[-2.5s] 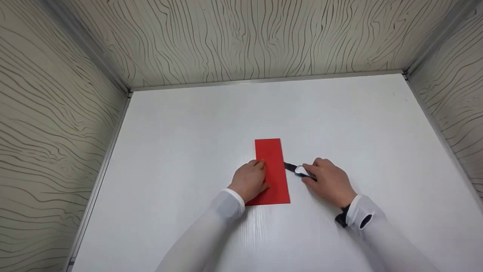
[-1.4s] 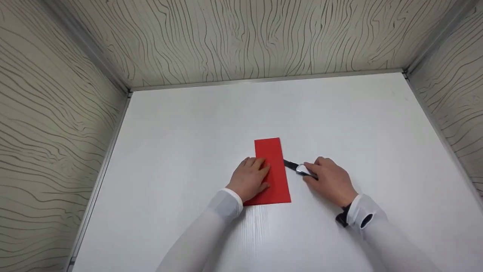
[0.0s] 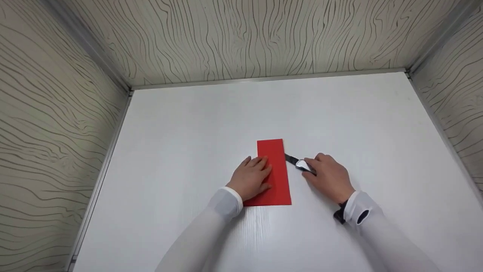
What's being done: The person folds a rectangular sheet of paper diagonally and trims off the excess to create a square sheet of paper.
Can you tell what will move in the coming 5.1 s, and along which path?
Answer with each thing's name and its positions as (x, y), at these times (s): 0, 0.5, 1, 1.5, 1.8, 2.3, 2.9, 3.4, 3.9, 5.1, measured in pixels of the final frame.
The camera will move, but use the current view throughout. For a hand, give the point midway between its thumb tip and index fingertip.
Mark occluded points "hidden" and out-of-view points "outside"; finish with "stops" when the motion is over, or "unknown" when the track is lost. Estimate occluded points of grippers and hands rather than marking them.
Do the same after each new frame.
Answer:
black and silver utility knife: (302, 165) (298, 162) (304, 159) (299, 158) (298, 156) (303, 154) (315, 152) (349, 148) (365, 150) (363, 151)
right hand: (310, 174) (306, 171) (312, 168) (308, 167) (306, 165) (311, 163) (323, 161) (355, 158) (371, 161) (361, 155)

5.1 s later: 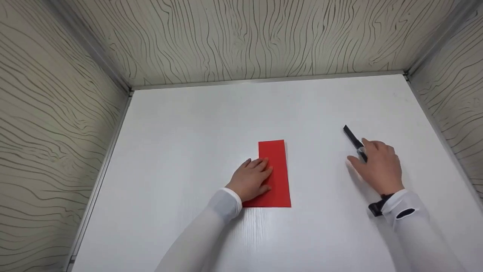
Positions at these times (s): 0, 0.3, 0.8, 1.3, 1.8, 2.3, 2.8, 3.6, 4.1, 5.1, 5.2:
large red paper sheet: (275, 181) (275, 181) (269, 185) (263, 180) (263, 180) (273, 176) stops
narrow red paper strip: (275, 172) (275, 172) (273, 158) (276, 159) (277, 155) (289, 156) (305, 155) (317, 156) (324, 158) stops
right hand: (360, 156) (303, 172) (276, 187) (280, 180) (268, 184) (280, 182) (297, 183) (307, 175) (295, 169) (290, 162) (290, 161)

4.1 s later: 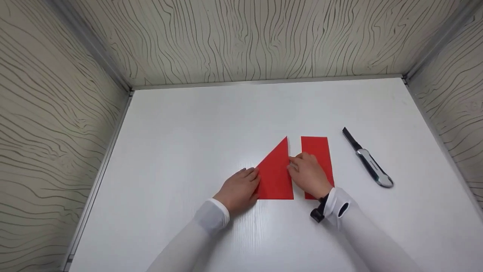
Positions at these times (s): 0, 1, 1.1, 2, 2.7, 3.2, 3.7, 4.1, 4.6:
large red paper sheet: (274, 176) (273, 176) (271, 176) (269, 171) (265, 167) stops
left hand: (266, 191) (264, 176) (261, 171) (252, 172) (240, 161) (244, 163) (245, 162) (243, 157) (249, 159)
right hand: (294, 170) (289, 163) (289, 163) (301, 161) (301, 162) (296, 166) (296, 166) (293, 163) (291, 165)

